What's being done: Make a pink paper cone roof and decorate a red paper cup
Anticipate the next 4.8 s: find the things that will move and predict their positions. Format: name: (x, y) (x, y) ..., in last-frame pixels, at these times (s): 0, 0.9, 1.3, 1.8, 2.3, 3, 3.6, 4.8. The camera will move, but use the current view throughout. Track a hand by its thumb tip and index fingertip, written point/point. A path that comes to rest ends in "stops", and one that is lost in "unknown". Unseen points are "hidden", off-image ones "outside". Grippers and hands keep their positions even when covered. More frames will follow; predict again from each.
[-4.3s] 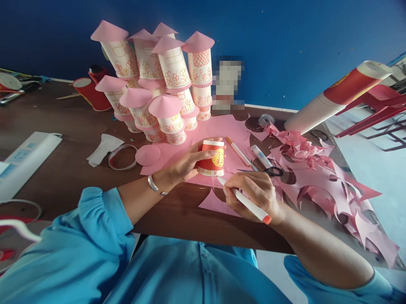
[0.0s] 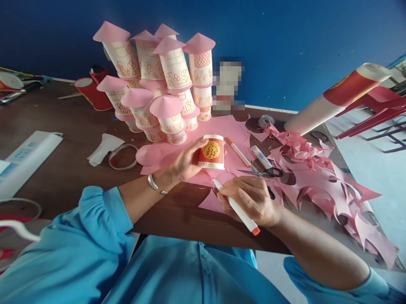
white marker with orange-red end: (236, 207) (242, 201) stops
left hand: (210, 140)/(218, 141) (211, 160)/(218, 146) (217, 154)/(222, 142) (219, 154)/(223, 142) unknown
right hand: (222, 189)/(221, 198) (227, 183)/(226, 193) (227, 183)/(226, 193) (228, 184)/(227, 194) (227, 183)/(228, 194) (225, 183)/(226, 194) (227, 182)/(227, 193) (227, 182)/(227, 191)

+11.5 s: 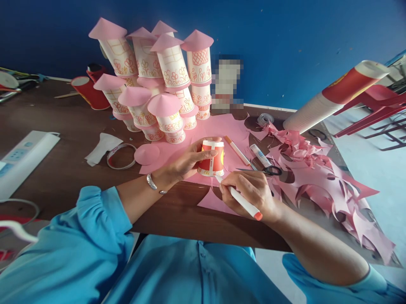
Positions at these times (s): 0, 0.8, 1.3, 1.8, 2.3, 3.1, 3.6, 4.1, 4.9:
right hand: (227, 181)/(226, 192) (225, 181)/(225, 191) (223, 180)/(225, 190) (222, 181)/(224, 190) (223, 180)/(224, 191) (226, 182)/(227, 192) (228, 184)/(228, 192) (221, 189)/(220, 196) (223, 183)/(224, 192)

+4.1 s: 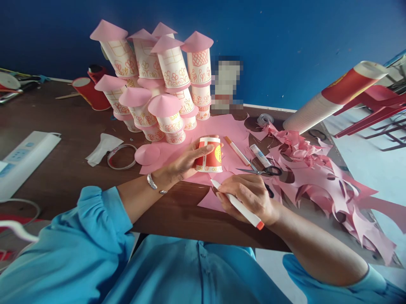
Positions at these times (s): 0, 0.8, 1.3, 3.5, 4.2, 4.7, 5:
red paper cup with gold emblem: (209, 155) (210, 156) (211, 155) hidden (215, 147) (216, 149) (214, 153)
white marker with orange-red end: (237, 204) (240, 200) (237, 205) (249, 179) (252, 182) stops
left hand: (213, 145)/(220, 140) (209, 153)/(214, 134) (211, 148)/(218, 135) unknown
right hand: (221, 189)/(220, 196) (223, 183)/(223, 192) (222, 188)/(222, 197) (236, 177)/(228, 159) (236, 176)/(232, 166) (236, 170)/(234, 168) (237, 171)/(235, 167)

